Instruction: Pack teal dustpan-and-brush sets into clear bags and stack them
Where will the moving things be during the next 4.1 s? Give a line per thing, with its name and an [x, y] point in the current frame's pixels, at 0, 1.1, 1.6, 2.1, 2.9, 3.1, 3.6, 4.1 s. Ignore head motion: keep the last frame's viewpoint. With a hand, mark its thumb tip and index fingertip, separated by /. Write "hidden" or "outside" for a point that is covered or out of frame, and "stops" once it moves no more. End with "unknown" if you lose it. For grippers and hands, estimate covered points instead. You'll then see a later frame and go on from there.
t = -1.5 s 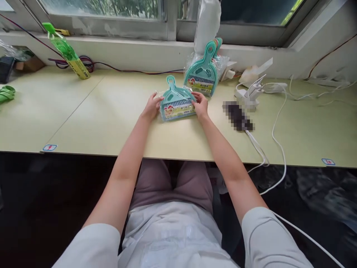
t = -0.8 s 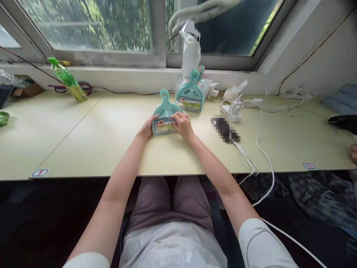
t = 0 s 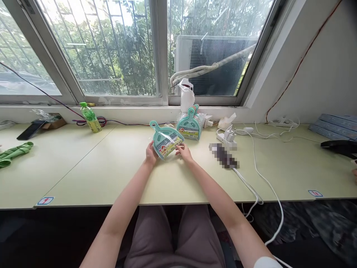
teal dustpan: [166, 140] [173, 145] [180, 139] [173, 144] [174, 143] [173, 144] [168, 146] [183, 158]
teal hand brush: [164, 138] [171, 144] [178, 137] [171, 142] [171, 141] [171, 141] [167, 145] [180, 155]
yellow label card: [170, 147] [179, 145] [185, 141] [181, 142] [181, 142] [181, 143] [200, 150] [202, 153]
clear plastic bag: [166, 142] [142, 148] [146, 140] [154, 148] [139, 139] stops
left hand: [154, 140]/[160, 140] [135, 140]/[142, 138] [133, 140]/[135, 141] [155, 143]/[156, 145] [152, 138]/[161, 142] [167, 143]/[168, 144] [160, 140]/[159, 146] [173, 148]/[173, 155]
right hand: [177, 145]/[177, 146] [182, 144]/[186, 140] [189, 143]/[192, 139] [185, 144]/[188, 140] [186, 145]/[188, 140] [185, 144]/[185, 140] [205, 145]/[207, 137] [175, 144]/[177, 144]

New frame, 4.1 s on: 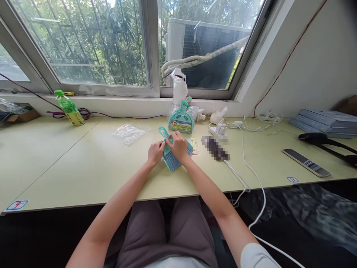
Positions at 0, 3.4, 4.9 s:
teal dustpan: [175, 153] [159, 153] [176, 161]
teal hand brush: [172, 150] [186, 146] [176, 160]
left hand: [165, 142]/[164, 150] [151, 143]/[150, 143] [162, 149]/[167, 148]
right hand: [167, 138]/[169, 138] [184, 139]/[187, 138] [168, 152]/[173, 150]

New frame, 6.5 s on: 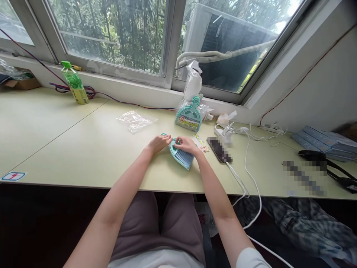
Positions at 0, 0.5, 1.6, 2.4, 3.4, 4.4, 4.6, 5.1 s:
teal dustpan: [181, 153] [179, 143] [164, 126] [169, 127] [171, 127] [174, 130] stops
teal hand brush: [180, 151] [179, 140] [163, 124] [168, 125] [169, 125] [171, 128] stops
yellow label card: [200, 144] [200, 144] hidden [188, 129] [179, 133] stops
left hand: [167, 142]/[172, 141] [177, 134]/[176, 129] [163, 129]/[159, 124] [169, 131]/[165, 126] [174, 137]/[169, 128] [152, 133]/[152, 125] [150, 133]/[147, 126] [151, 133]/[153, 133]
right hand: [174, 146]/[176, 145] [178, 133]/[180, 133] unknown

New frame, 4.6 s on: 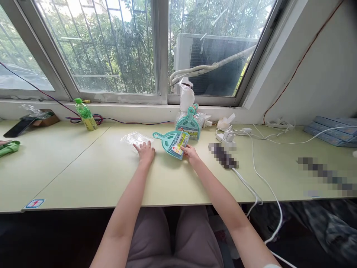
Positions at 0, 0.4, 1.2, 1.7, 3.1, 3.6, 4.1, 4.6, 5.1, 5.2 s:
teal hand brush: [171, 141] [170, 142] [169, 145] [172, 144] [172, 141] [175, 138] [175, 135] [170, 136] stops
clear plastic bag: [136, 139] [142, 140] [143, 140] [148, 138] [152, 133] [157, 132] [155, 132] [158, 134] [162, 136] [162, 135]
left hand: [153, 147]/[149, 142] [153, 147]/[155, 147] [148, 147]/[148, 146] [147, 145]/[148, 146] [148, 141]/[148, 139] [157, 141]/[158, 139] [147, 135]/[142, 136] [166, 143]/[168, 141] [175, 152]/[178, 149] [176, 152]/[179, 150]

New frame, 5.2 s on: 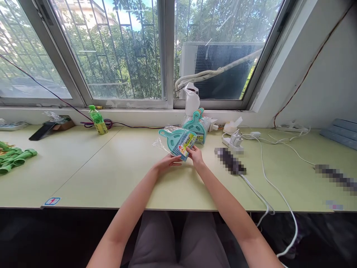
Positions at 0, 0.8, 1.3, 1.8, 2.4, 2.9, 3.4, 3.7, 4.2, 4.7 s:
teal dustpan: [180, 142] [175, 147] [175, 147] [175, 148] [177, 148] [178, 148] [177, 149] [178, 149] [169, 156] [169, 155]
teal hand brush: [177, 140] [171, 145] [172, 145] [171, 147] [173, 147] [174, 147] [174, 147] [174, 148] [166, 156] [166, 155]
yellow label card: [187, 144] [180, 149] [181, 148] [180, 149] [183, 149] [184, 149] [183, 150] [183, 150] [175, 154] [175, 156]
clear plastic bag: [167, 140] [165, 147] [164, 148] [164, 150] [167, 147] [167, 148] [166, 148] [167, 148] [159, 157] [159, 158]
left hand: [181, 156]/[184, 155] [176, 152]/[173, 155] [174, 152]/[175, 152] [174, 155]/[175, 155] [178, 155]/[176, 147] [177, 155]/[178, 150] [178, 157]/[177, 161] [178, 156]/[178, 155] [169, 149]/[170, 141] [170, 151]/[172, 144]
right hand: [185, 147]/[187, 145] [181, 151]/[183, 147] [180, 151]/[183, 147] [180, 152]/[182, 148] [181, 150]/[184, 148] [182, 151]/[184, 148] [183, 152]/[184, 149] [182, 151]/[184, 148] [175, 155]/[175, 151] [175, 155]/[175, 151]

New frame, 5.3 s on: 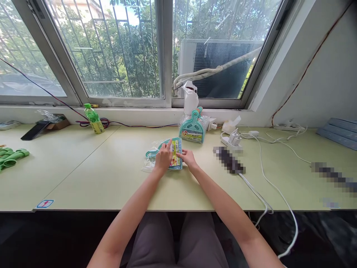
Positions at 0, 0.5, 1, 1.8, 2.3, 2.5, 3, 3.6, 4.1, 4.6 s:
teal dustpan: [170, 153] [181, 141] [182, 141] [180, 138] [173, 139] [173, 140] [174, 140] [171, 144] [171, 147] [173, 149]
teal hand brush: [166, 153] [178, 139] [179, 138] [178, 136] [170, 137] [170, 138] [171, 138] [169, 142] [170, 144] [172, 146]
yellow label card: [175, 153] [187, 142] [187, 143] [186, 142] [180, 144] [180, 144] [181, 143] [173, 148] [173, 151] [174, 152]
clear plastic bag: [159, 155] [173, 138] [176, 140] [178, 137] [175, 140] [175, 141] [175, 141] [173, 148] stops
left hand: [170, 151]/[171, 140] [166, 146]/[154, 140] [182, 151]/[184, 149] [181, 149]/[183, 147] [175, 148]/[172, 146] [176, 148]/[172, 145] [178, 149]/[173, 144] [165, 150]/[166, 147] [163, 152]/[165, 149] [165, 151]/[167, 150]
right hand: [175, 153]/[176, 151] [188, 143]/[189, 142] [187, 145]/[188, 145] [187, 143]/[188, 143] [181, 146]/[182, 144] [179, 147]/[182, 144] [179, 148]/[183, 145] [190, 151]/[189, 139] [186, 148]/[184, 144] [188, 145]/[185, 145]

